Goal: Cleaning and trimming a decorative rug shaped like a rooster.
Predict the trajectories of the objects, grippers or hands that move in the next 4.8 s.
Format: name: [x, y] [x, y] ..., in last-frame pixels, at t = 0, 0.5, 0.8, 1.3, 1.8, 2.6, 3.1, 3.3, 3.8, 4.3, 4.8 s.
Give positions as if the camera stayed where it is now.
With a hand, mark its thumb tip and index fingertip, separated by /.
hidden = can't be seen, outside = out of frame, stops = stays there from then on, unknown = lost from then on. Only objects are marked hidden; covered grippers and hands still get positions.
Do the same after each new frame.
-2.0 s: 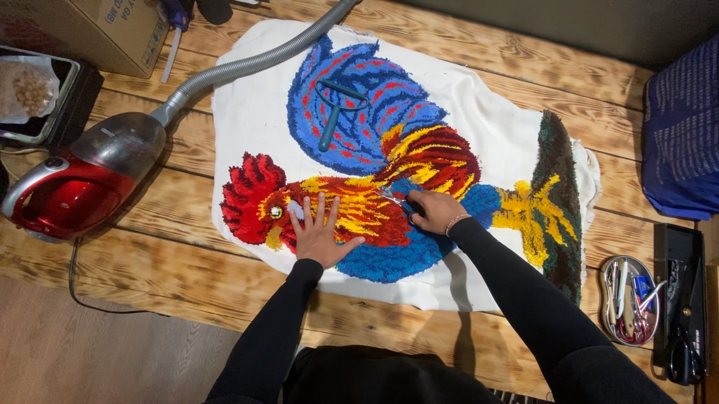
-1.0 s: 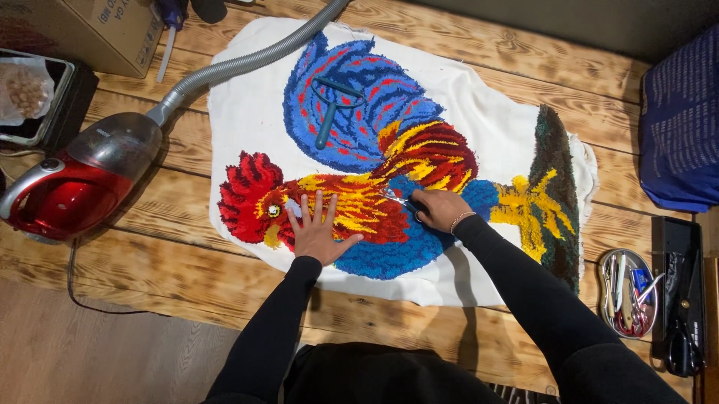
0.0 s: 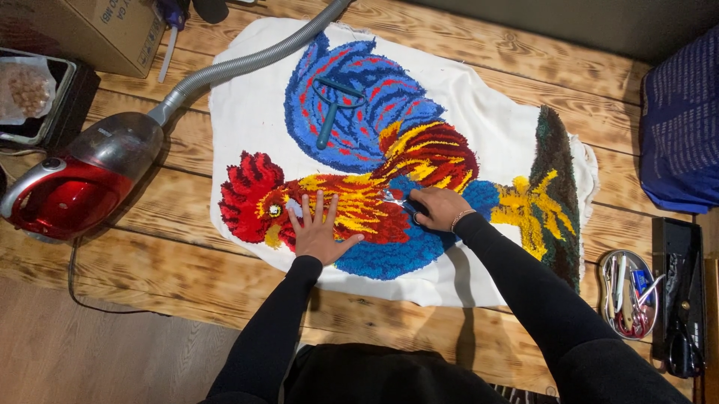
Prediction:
small dark-handled scissors: [404, 203] [413, 203] [415, 207] [404, 203] [395, 201] [397, 200] [394, 199] [397, 202] [393, 203] stops
right hand: [417, 215]/[415, 199] [424, 218]/[422, 194] [427, 221]/[423, 198] [419, 212]/[416, 201] [412, 211]/[408, 198] [410, 210]/[409, 201] [407, 209]/[400, 197] [411, 215]/[405, 195] [406, 214]/[400, 199] stops

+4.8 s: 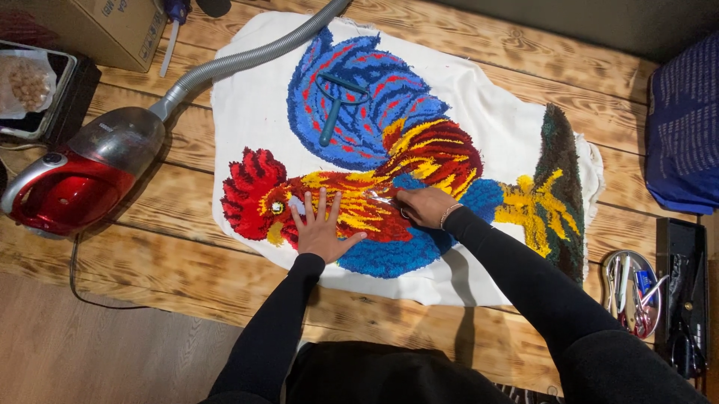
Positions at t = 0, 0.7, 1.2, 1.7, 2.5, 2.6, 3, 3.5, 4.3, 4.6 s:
small dark-handled scissors: [392, 202] [406, 213] [400, 212] [419, 224] [409, 222] [410, 222] [402, 222] [397, 222] [395, 222] [388, 217]
right hand: [405, 212]/[401, 201] [421, 222]/[417, 213] [412, 222]/[408, 211] [434, 236]/[430, 217] [423, 234]/[421, 223] [425, 235]/[423, 223] [416, 235]/[413, 222] [409, 235]/[408, 224] [404, 236]/[405, 214] [397, 228]/[398, 219]

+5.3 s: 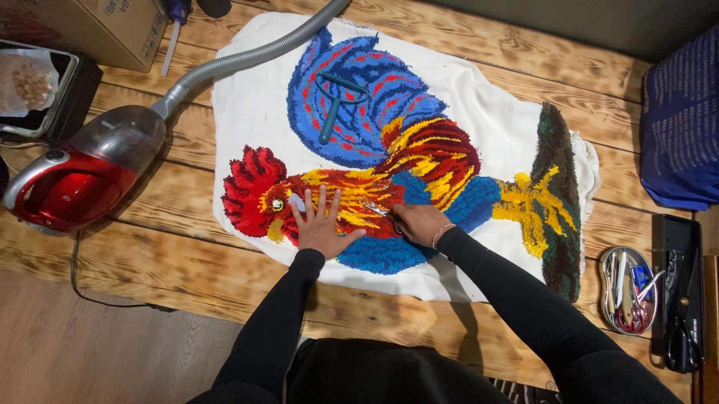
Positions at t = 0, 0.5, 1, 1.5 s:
small dark-handled scissors: [388, 214] [402, 222] [399, 223] [396, 225]
left hand: [365, 233]/[337, 188] [365, 234]/[338, 189] [361, 246]/[331, 204] [361, 247]/[332, 204]
right hand: [399, 226]/[396, 211] [417, 234]/[413, 218] [411, 233]/[407, 220] [407, 235]/[404, 219]

